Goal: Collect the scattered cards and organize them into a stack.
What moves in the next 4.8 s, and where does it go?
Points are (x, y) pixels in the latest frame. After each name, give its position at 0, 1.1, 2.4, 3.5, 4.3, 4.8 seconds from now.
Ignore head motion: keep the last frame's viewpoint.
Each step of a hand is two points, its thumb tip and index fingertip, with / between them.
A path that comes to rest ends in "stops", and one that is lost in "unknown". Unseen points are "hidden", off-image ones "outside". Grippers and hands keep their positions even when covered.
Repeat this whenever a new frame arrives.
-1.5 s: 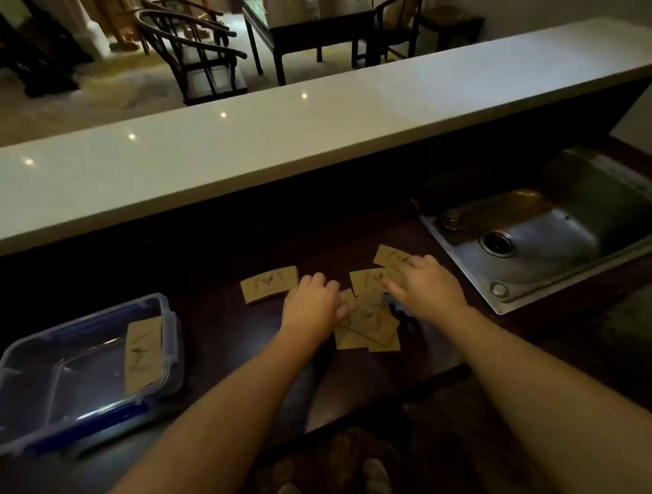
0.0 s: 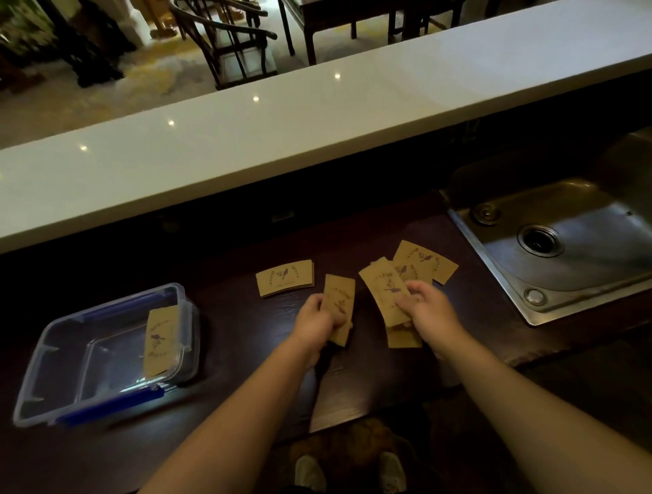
bunch of brown printed cards: (337, 308) (293, 329) (295, 327) (290, 323) (289, 326) (285, 327)
brown printed card: (406, 273) (406, 273) (406, 273) (337, 296) hidden hidden
brown printed card: (427, 261) (427, 261) (427, 261) (427, 261) (417, 264) (413, 269)
left hand: (341, 316)/(340, 301) (284, 323)/(292, 313) (292, 325)/(299, 314) (280, 316)/(290, 305) stops
right hand: (396, 295)/(394, 288) (331, 309)/(342, 309) (291, 330)/(310, 334) (344, 297)/(338, 296) (415, 261)/(422, 255) (419, 266)/(421, 276)

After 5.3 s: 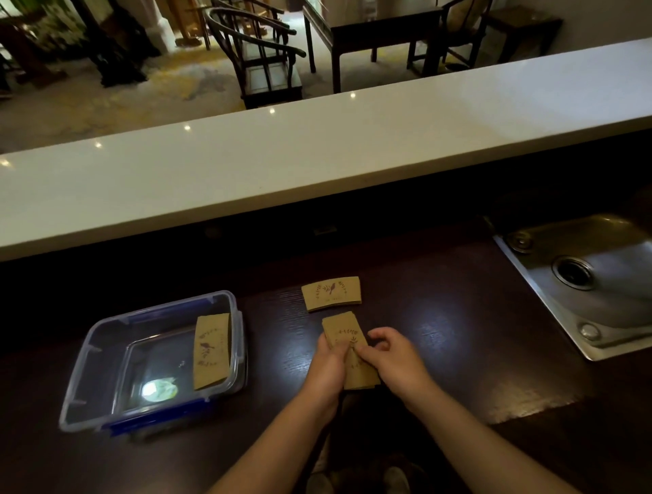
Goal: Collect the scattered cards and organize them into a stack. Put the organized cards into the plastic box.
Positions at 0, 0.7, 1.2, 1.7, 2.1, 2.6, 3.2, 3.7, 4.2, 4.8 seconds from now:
bunch of brown printed cards: (349, 349) (336, 339) (332, 283) (333, 288) (334, 294) (335, 315) (340, 321) (339, 320) (341, 313) (255, 316)
left hand: (346, 341)/(348, 328) (328, 348)/(317, 306) (313, 291)/(310, 277) (320, 296)/(313, 286) (321, 304)/(310, 290) (321, 329)/(318, 295) (326, 338)/(319, 303) (324, 336)/(319, 303) (334, 329)/(332, 316) (249, 322)/(257, 318)
right hand: (355, 345)/(362, 339) (353, 345)/(337, 314) (347, 277)/(355, 260) (341, 291)/(354, 271) (342, 299)/(348, 285) (351, 327)/(343, 291) (354, 334)/(365, 289) (354, 332)/(374, 295) (354, 300)/(356, 269) (273, 287)/(278, 268)

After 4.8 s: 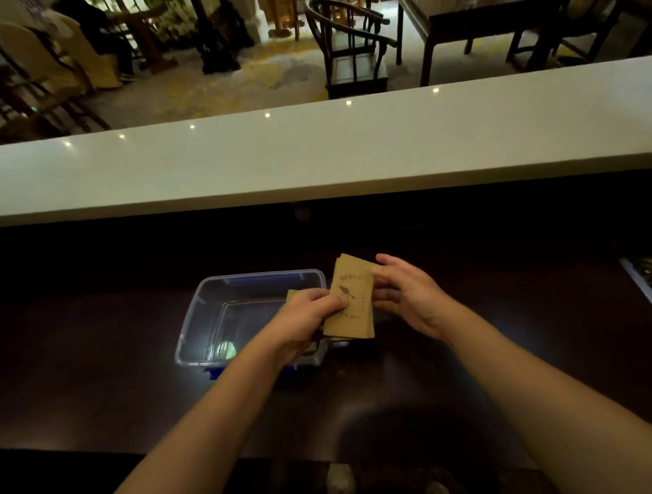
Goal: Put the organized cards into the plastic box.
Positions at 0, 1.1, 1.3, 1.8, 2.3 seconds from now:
bunch of brown printed cards: (350, 296) (267, 323) stops
left hand: (345, 302)/(350, 300) (265, 318)/(264, 322) (270, 316)/(268, 327) (277, 319)/(278, 326) (251, 303)/(255, 314)
right hand: (370, 273)/(373, 255) (316, 306)/(312, 299) (314, 305)/(310, 300) (314, 302)/(304, 298) (312, 304)/(311, 298)

